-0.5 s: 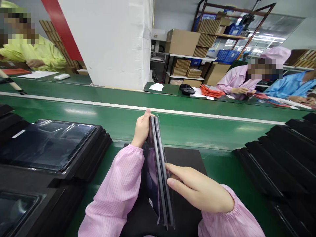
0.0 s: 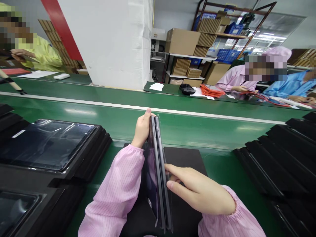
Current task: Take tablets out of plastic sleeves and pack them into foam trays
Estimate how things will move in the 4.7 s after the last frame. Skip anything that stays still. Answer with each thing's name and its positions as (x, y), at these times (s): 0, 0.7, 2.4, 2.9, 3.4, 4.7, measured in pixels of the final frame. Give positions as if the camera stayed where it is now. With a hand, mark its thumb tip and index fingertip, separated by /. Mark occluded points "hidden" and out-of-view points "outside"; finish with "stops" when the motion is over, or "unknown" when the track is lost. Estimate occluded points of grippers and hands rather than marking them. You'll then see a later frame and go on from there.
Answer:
gray tablet in clear plastic film: (163, 172) (168, 180) (186, 193) (192, 197) (194, 200) (180, 193)
gray tablet in clear plastic film: (153, 172) (158, 179) (177, 191) (182, 195) (183, 198) (168, 193)
left hand: (150, 107)/(156, 122) (158, 108)/(165, 125) unknown
right hand: (167, 183)/(156, 174) (168, 185)/(160, 164) (183, 187)/(185, 143) (197, 171)/(187, 148) (198, 172)/(189, 151) (179, 225)/(172, 166)

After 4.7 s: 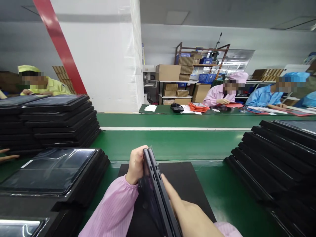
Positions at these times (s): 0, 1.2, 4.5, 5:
gray tablet in clear plastic film: (163, 194) (160, 176) (139, 189) (141, 195)
gray tablet in clear plastic film: (154, 196) (151, 179) hidden hidden
left hand: (140, 149)/(148, 161) (140, 142)/(148, 153) (133, 212)/(134, 203) (134, 209)/(133, 205)
right hand: (166, 225)/(158, 173) (158, 212)/(147, 176) unknown

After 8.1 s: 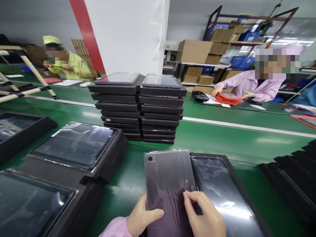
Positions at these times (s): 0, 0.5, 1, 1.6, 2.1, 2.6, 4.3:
gray tablet in clear plastic film: (221, 192) (221, 192) (221, 192) (221, 192) (221, 192) (222, 203) (215, 214)
gray tablet in clear plastic film: (170, 194) (173, 195) (169, 194) (173, 206) (197, 191) (174, 198) (158, 196)
black foam tray: (195, 188) (195, 188) (195, 188) (195, 188) (195, 188) (204, 205) (189, 201)
left hand: (163, 212)/(163, 194) (162, 211)/(160, 193) (162, 205)/(159, 195) (161, 205)/(160, 194) (159, 196)/(166, 186) (162, 189)/(156, 174) outside/(197, 208)

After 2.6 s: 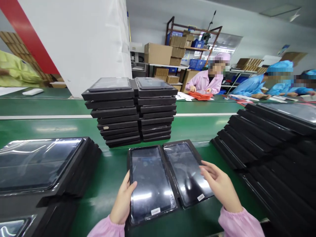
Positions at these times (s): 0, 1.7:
gray tablet in clear plastic film: (187, 172) (185, 184)
gray tablet in clear plastic film: (150, 182) (137, 187)
black foam tray: (170, 178) (165, 181)
left hand: (138, 179)/(134, 169) (177, 208)/(171, 184)
right hand: (201, 168)/(200, 163) (199, 183)/(203, 178)

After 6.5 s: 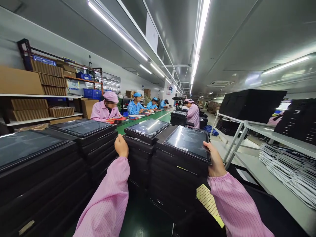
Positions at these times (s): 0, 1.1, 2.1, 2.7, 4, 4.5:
black foam tray: (164, 136) (160, 138) (157, 138) (163, 134) (160, 135) (160, 135)
stack of black foam trays with tablets: (160, 171) (160, 171) (152, 171) (156, 168) (151, 166) (151, 169)
left hand: (119, 135)/(126, 137) (129, 172)/(120, 169) (143, 185)/(133, 184) (147, 182)/(137, 181) stops

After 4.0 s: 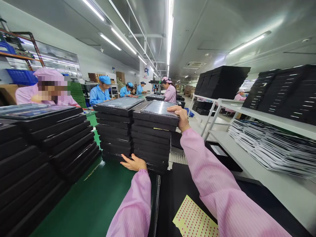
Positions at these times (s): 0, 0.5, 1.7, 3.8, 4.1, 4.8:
gray tablet in clear plastic film: (120, 103) (121, 104) (120, 103) (117, 101) (111, 100) (111, 100)
black foam tray: (139, 109) (139, 109) (139, 108) (139, 105) (135, 104) (135, 104)
right hand: (176, 110)/(168, 112) (177, 110)/(168, 112) (177, 108)/(167, 110) (161, 113)/(175, 106) (150, 133)/(171, 120) unknown

